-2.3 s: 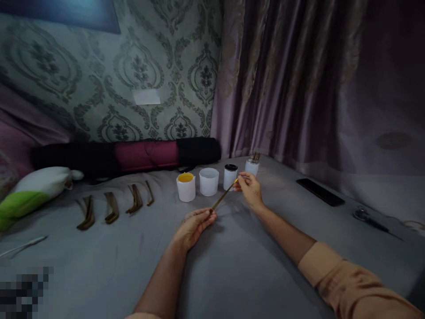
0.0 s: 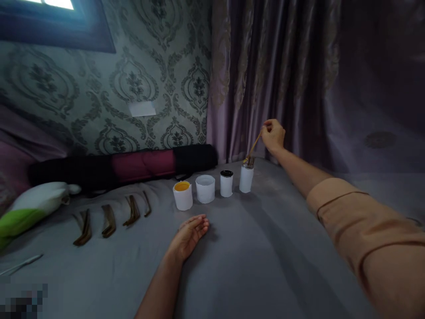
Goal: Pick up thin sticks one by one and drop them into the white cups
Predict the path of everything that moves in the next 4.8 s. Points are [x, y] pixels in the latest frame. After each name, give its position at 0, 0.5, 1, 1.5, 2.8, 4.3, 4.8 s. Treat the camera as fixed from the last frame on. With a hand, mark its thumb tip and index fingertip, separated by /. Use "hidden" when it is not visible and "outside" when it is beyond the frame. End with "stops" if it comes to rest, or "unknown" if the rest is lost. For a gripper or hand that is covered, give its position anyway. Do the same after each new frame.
thin gold-brown stick: [255, 143] [253, 149] [249, 158] [250, 159] [249, 159] hidden hidden
right hand: [265, 127]/[263, 124] [261, 132]/[259, 129] [254, 142]/[252, 140] [253, 148]/[251, 147] [253, 156]/[251, 155] unknown

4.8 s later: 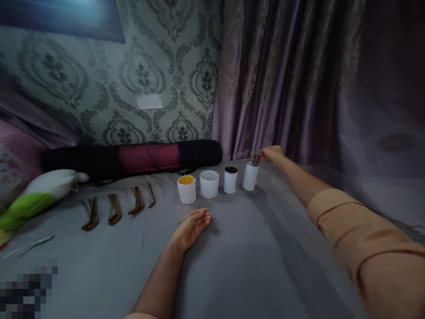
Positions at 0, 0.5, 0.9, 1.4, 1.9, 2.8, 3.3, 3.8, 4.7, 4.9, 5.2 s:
left hand: [206, 213]/[206, 210] [205, 212]/[206, 210] [204, 212]/[206, 210] [204, 213]/[206, 210] [204, 212]/[206, 210] [205, 213]/[208, 210] [205, 214]/[206, 210] [184, 206]/[186, 205] unknown
right hand: [262, 151]/[260, 153] [266, 152]/[264, 153] [266, 154]/[265, 155] [268, 156]/[267, 155] [270, 159]/[265, 161] [231, 186]/[229, 190] [223, 191]/[221, 195] stops

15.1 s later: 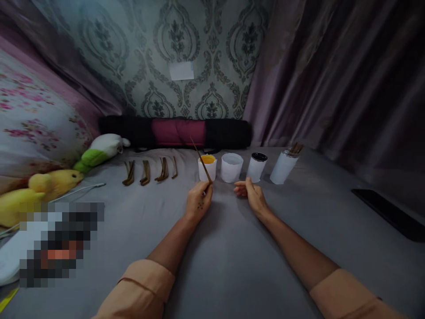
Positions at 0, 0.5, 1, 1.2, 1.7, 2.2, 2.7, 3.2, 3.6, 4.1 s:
thin gold-brown stick: [202, 161] [225, 165] [231, 184] [234, 182] [239, 180] [241, 181] [240, 183] [242, 183] [244, 182] [245, 181]
left hand: [212, 187]/[216, 183] [217, 193]/[222, 189] [217, 196]/[223, 192] [217, 197]/[223, 192] [217, 197]/[222, 194] [217, 196]/[222, 194] [217, 196]/[222, 194] [220, 197]/[223, 191] [223, 197]/[225, 190] [223, 194]/[226, 192]
right hand: [248, 177]/[235, 185] [238, 183]/[232, 184] [235, 185]/[231, 182] [234, 186]/[230, 181] [233, 187]/[230, 183] [234, 185]/[230, 184] [234, 185]/[231, 184] [237, 184]/[235, 183] [239, 183]/[236, 183] [242, 183]/[237, 184]

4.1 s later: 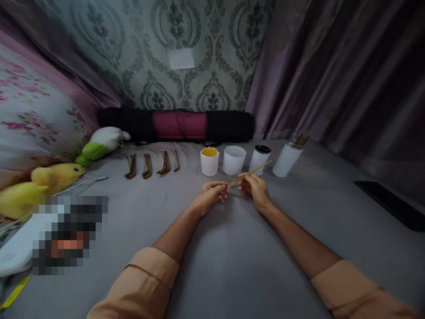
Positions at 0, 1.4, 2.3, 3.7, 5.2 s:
thin gold-brown stick: [249, 174] [244, 179] [247, 180] [245, 179] [313, 154]
right hand: [246, 176]/[240, 177] [261, 170]/[256, 171] [268, 171]/[273, 169] [273, 169]/[273, 170] [363, 146]/[359, 146]

